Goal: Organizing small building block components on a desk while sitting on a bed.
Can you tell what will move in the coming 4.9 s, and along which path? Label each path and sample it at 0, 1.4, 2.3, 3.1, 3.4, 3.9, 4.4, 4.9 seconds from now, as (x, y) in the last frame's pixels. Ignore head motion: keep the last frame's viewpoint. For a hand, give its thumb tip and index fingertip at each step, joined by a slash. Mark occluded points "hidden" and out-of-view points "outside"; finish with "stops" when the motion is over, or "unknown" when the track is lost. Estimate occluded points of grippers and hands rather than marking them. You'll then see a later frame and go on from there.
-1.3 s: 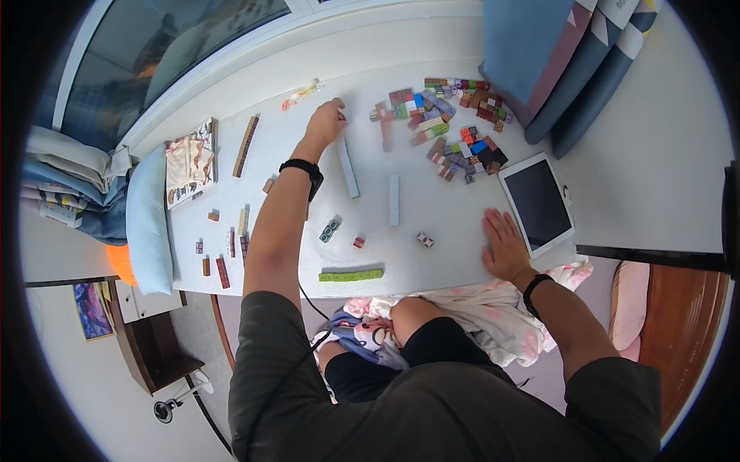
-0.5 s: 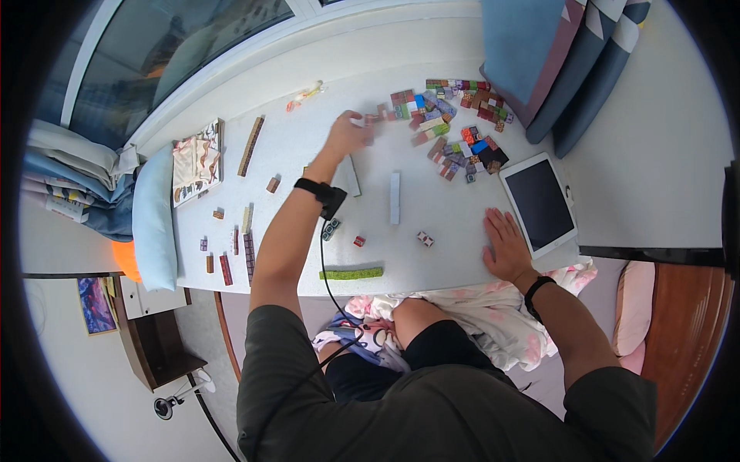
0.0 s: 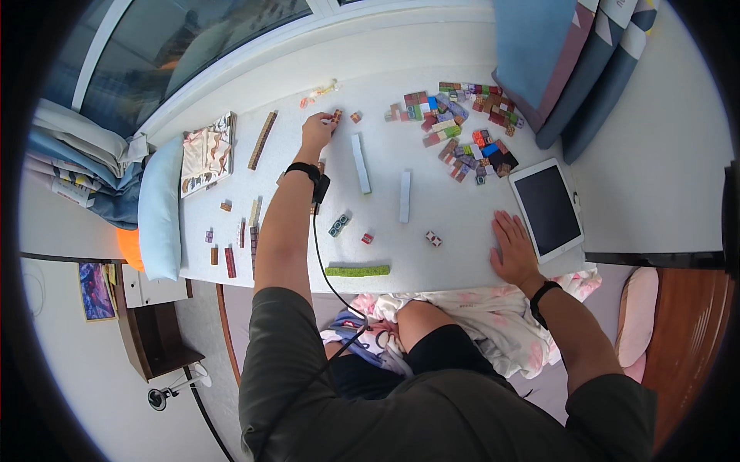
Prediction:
left hand: (334, 123)/(332, 118) (380, 112)/(392, 116) (344, 116)/(335, 116) (348, 108)/(339, 106) (428, 141)/(427, 130) (421, 144)/(424, 134) (459, 177)/(463, 166) (451, 178)/(456, 171)

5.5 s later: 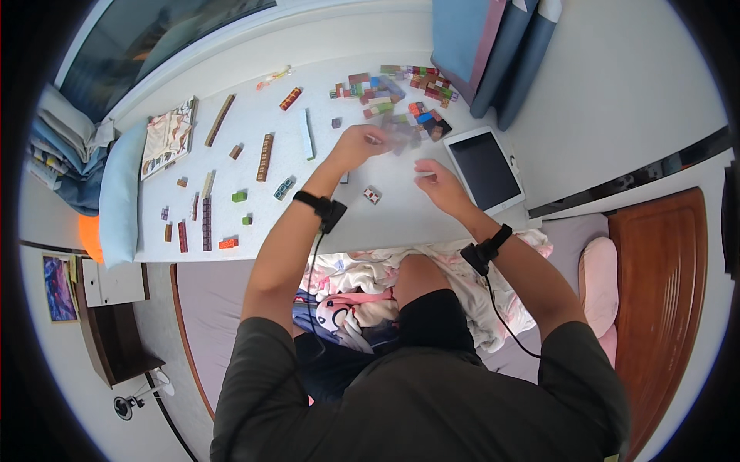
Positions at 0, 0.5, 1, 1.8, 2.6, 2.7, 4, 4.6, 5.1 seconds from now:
short white block: (377, 139) (364, 214) (354, 266) hidden hidden hidden (350, 187) stops
left hand: (384, 149)/(385, 141) (356, 235)/(346, 217) (355, 297)/(343, 278) (355, 191)/(342, 188) (355, 175)/(339, 173) (355, 174)/(337, 172) (379, 144)/(379, 138) (394, 160)/(397, 147) (348, 208)/(342, 198)
right hand: (415, 184)/(416, 165) (373, 234)/(365, 214) (359, 298)/(346, 286) (425, 205)/(421, 190) stops

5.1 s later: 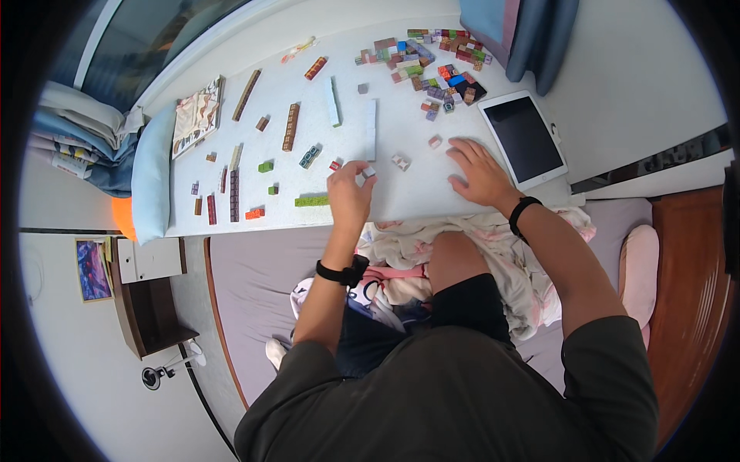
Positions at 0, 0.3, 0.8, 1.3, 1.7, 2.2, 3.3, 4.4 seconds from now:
pink-white patterned cube: (435, 141) (435, 141) (435, 141) (435, 141) (435, 141) (435, 141) (324, 166) hidden
left hand: (371, 178)/(364, 167) (374, 177)/(372, 166) (377, 170)/(364, 147) (421, 113)/(425, 105) (413, 110)/(413, 104) (426, 137)/(432, 127) (329, 167)/(320, 159) (255, 157)/(250, 150)

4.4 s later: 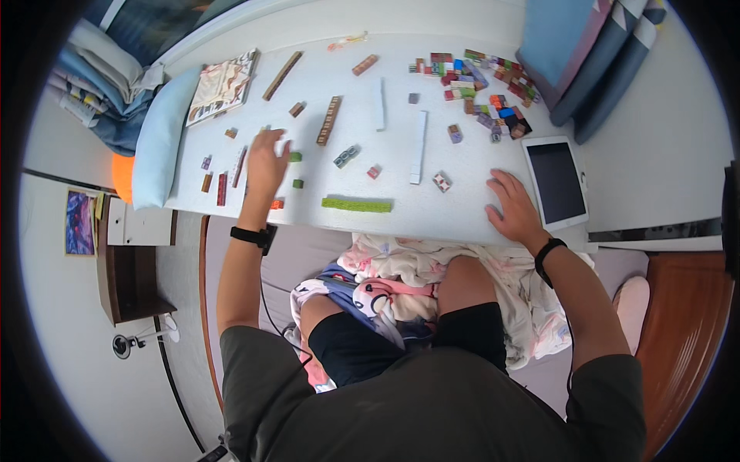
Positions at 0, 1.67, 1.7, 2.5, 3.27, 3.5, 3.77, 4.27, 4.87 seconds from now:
left hand: (286, 142)/(283, 134) (412, 74)/(422, 58) (416, 75)/(427, 61) (409, 66)/(413, 66) (417, 72)/(422, 68) (420, 77)/(422, 73) (423, 64)/(424, 60) (422, 48)/(419, 43) (429, 56)/(425, 51)

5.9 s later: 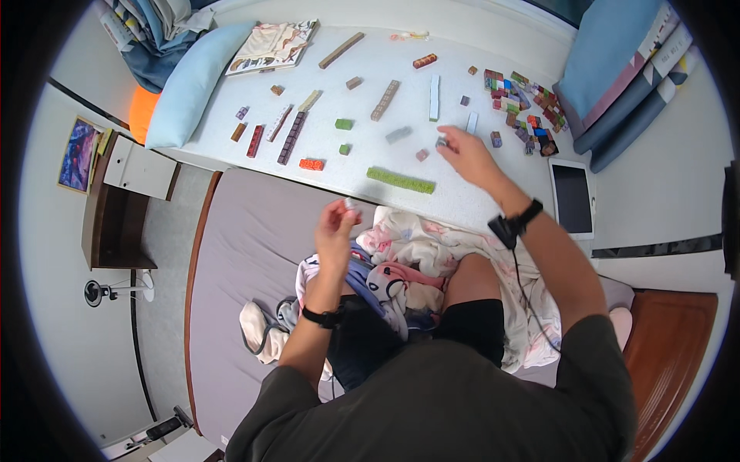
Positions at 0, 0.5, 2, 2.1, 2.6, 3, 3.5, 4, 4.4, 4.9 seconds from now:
white block with pink specks: (350, 206) (349, 179) (290, 197) (292, 195) (280, 147) (274, 137) stops
teal patterned cube: (442, 142) (410, 133) stops
dark red block: hidden hidden hidden hidden hidden hidden hidden (502, 107) (480, 100) (448, 90)
left hand: (352, 210)/(349, 201) (349, 183)/(343, 176) (291, 204)/(290, 190) (296, 203)/(294, 190) (282, 148)/(273, 145) (277, 141)/(266, 138) (276, 136)/(266, 132) (271, 137)/(264, 128) stops
right hand: (439, 149)/(438, 137) (422, 140)/(414, 134) (297, 200)/(292, 183) (303, 203)/(297, 186) (451, 203)/(449, 195) (434, 155)/(432, 143) (409, 138)/(407, 136) (504, 110)/(503, 105) (504, 109)/(505, 108) (448, 97)/(445, 86)

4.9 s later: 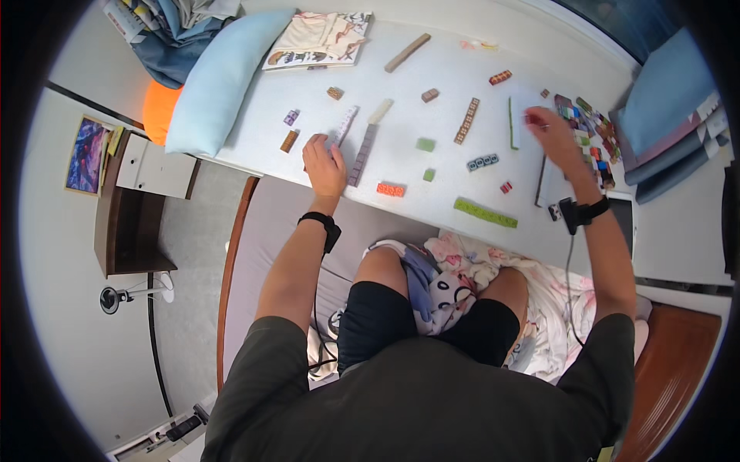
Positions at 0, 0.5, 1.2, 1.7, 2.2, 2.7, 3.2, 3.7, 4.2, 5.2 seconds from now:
dark red block: (531, 118) (461, 242) (491, 203) (508, 179) (502, 172) (438, 255) (429, 262) (426, 271) (387, 242) (304, 150)
red patterned cube: (505, 187) (505, 187) (505, 187) (505, 187) (492, 176) (415, 257) (409, 266) (410, 271) (375, 245) (301, 154)
left hand: (334, 146)/(326, 135) (384, 221)/(381, 206) (334, 284)/(332, 274) (342, 284)/(342, 277) (363, 271)/(364, 260) (420, 269)/(415, 243) (410, 274)/(409, 254) (414, 279)/(413, 252) (385, 248)/(382, 228) (310, 149)/(303, 148)
right hand: (531, 125)/(528, 113) (458, 247)/(459, 239) (527, 179)/(519, 175) (514, 182)/(506, 176) (500, 185)/(495, 169) (436, 269)/(433, 243) (437, 262)/(423, 258) (432, 253)/(426, 274) (428, 238)/(418, 253) (545, 248)/(538, 245)

